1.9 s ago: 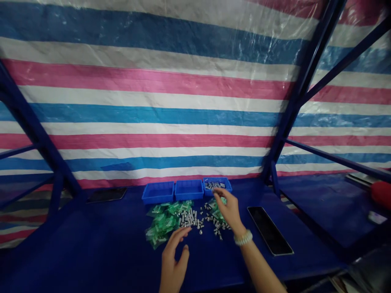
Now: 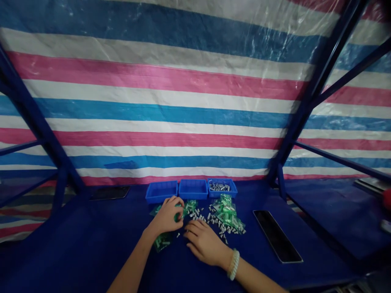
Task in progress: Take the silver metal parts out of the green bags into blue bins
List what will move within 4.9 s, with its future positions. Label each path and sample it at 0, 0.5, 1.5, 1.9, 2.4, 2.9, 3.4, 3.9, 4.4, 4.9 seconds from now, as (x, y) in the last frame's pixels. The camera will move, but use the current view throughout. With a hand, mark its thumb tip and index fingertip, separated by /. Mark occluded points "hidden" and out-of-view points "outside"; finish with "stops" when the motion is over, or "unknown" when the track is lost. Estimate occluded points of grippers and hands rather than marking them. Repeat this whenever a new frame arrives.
small silver metal part: hidden (184, 215) (201, 218) (207, 202) hidden hidden hidden hidden hidden hidden
small green bag of metal parts: (191, 206) (191, 206) (191, 206) (191, 206) (191, 206) (190, 207) (191, 207) (199, 198) (204, 207) (204, 207)
left hand: (180, 220)/(179, 222) (188, 218)/(188, 216) (204, 222)/(203, 218) (195, 215)/(198, 210) (181, 205)/(187, 201) (181, 210)/(187, 207) (181, 210)/(186, 207) (192, 211)/(196, 210) (190, 200)/(193, 199) (199, 208)/(199, 209)
right hand: (187, 245)/(183, 238) (202, 221)/(196, 219) (200, 220)/(200, 217) (208, 204)/(209, 201) (209, 207)/(203, 209) (195, 209)/(188, 202) (198, 204)/(192, 207) (204, 190)/(197, 191) (204, 189)/(197, 189) (202, 208)/(201, 205)

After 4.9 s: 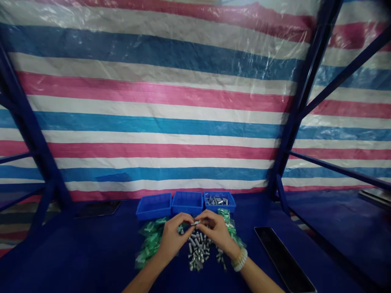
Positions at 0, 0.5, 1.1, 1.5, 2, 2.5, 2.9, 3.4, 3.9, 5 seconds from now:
small silver metal part: (196, 223) (197, 221) (216, 201) hidden hidden hidden hidden hidden hidden hidden
small silver metal part: hidden hidden hidden hidden hidden hidden (195, 222) (198, 223) (209, 205) hidden
left hand: (194, 225)/(193, 226) (195, 229)/(190, 228) (187, 233)/(195, 234) (193, 235)/(196, 236) (188, 235)/(192, 236) (190, 234)/(194, 234) (192, 223)/(190, 219) (197, 228)/(195, 225) (194, 225)/(198, 225) (191, 227)/(195, 226)
right hand: (196, 225)/(195, 221) (198, 224)/(203, 221) (218, 202)/(214, 198) (212, 209)/(207, 207) (209, 213)/(203, 212) (208, 215)/(202, 213) (196, 227)/(195, 222) (199, 226)/(200, 223) (210, 206)/(208, 203) (197, 228)/(195, 219)

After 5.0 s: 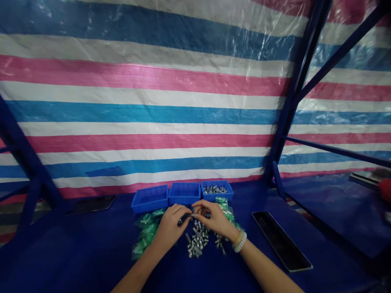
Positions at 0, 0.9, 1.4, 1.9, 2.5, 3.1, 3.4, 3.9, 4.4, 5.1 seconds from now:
small silver metal part: (192, 215) (196, 212) (208, 189) hidden hidden hidden hidden hidden hidden hidden
small silver metal part: hidden hidden hidden (188, 228) (193, 219) (205, 194) hidden hidden hidden hidden
small silver metal part: hidden hidden hidden hidden hidden hidden hidden (193, 214) (195, 215) (208, 187)
left hand: (188, 216)/(192, 215) (192, 216)/(192, 213) (186, 224)/(195, 226) (187, 228)/(190, 228) (199, 223)/(196, 221) (190, 216)/(195, 210) (186, 230)/(196, 227) (189, 215)/(192, 215) (198, 221)/(196, 219) (192, 214)/(191, 208)
right hand: (194, 216)/(191, 208) (196, 217)/(198, 208) (212, 191)/(209, 187) (205, 200)/(202, 197) (191, 220)/(193, 218) (206, 196)/(202, 192) (220, 188)/(217, 180) (202, 205)/(198, 200) (193, 217)/(195, 216) (211, 188)/(208, 186)

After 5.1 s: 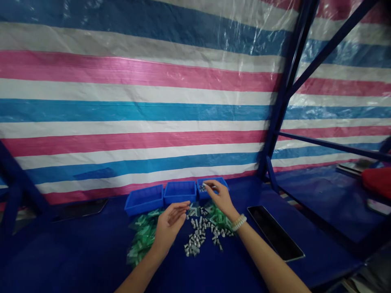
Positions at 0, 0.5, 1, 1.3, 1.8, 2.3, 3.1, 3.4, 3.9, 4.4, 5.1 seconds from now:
small silver metal part: hidden hidden (195, 221) (194, 211) (192, 212) (198, 198) hidden hidden hidden hidden hidden
small silver metal part: hidden hidden hidden hidden hidden hidden hidden (198, 218) (194, 213) (194, 209) hidden
left hand: (188, 214)/(187, 207) (181, 210)/(181, 206) (183, 212)/(184, 209) (184, 213)/(185, 209) (193, 223)/(193, 212) (190, 219)/(192, 209) (186, 217)/(188, 207) (186, 217)/(187, 208) (195, 225)/(196, 215) (186, 220)/(187, 206) (168, 208)/(169, 198)
right hand: (206, 186)/(203, 184) (199, 214)/(198, 214) (198, 225)/(195, 220) (196, 216)/(194, 211) (189, 215)/(191, 213) (197, 201)/(198, 197) (204, 217)/(198, 222) (202, 214)/(197, 217) (189, 217)/(191, 215) (192, 211)/(193, 206) (204, 232)/(200, 235)

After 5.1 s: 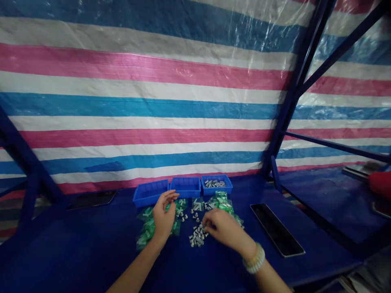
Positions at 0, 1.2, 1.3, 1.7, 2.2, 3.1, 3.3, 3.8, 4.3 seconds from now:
small silver metal part: hidden (209, 244) (207, 243) (212, 237) (215, 191) hidden hidden hidden hidden
left hand: (174, 201)/(175, 192) (212, 267)/(213, 240) (209, 270)/(209, 242) (209, 261)/(210, 241) (177, 251)/(182, 238) (164, 260)/(166, 259) (178, 254)/(183, 252) (191, 227)/(191, 217) (201, 224)/(198, 210)
right hand: (208, 225)/(204, 227) (213, 246)/(208, 246) (210, 245)/(208, 247) (212, 240)/(213, 233) (217, 193)/(213, 190) (235, 231)/(230, 225) (231, 234)/(224, 227) (224, 230)/(216, 221) (206, 219)/(202, 210)

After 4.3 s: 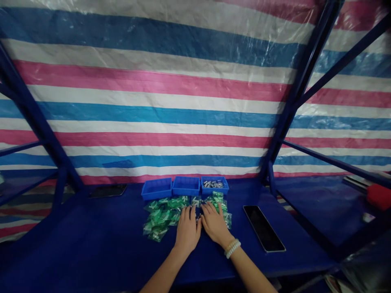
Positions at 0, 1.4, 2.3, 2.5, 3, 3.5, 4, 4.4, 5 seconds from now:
small silver metal part: hidden hidden hidden hidden hidden hidden hidden (202, 198) (192, 199)
left hand: (197, 218)/(196, 207) (204, 215)/(203, 204) (206, 212)/(208, 207) (206, 211)/(209, 206) (182, 190)/(179, 180) (179, 195)/(177, 190) (178, 190)/(177, 181) (189, 199)/(190, 192) (193, 201)/(192, 200)
right hand: (203, 214)/(199, 206) (218, 204)/(213, 197) (230, 225)/(224, 218) (232, 220)/(222, 212) (219, 194)/(213, 186) (220, 192)/(213, 182) (222, 229)/(218, 227) (204, 200)/(203, 199) (194, 196)/(195, 203)

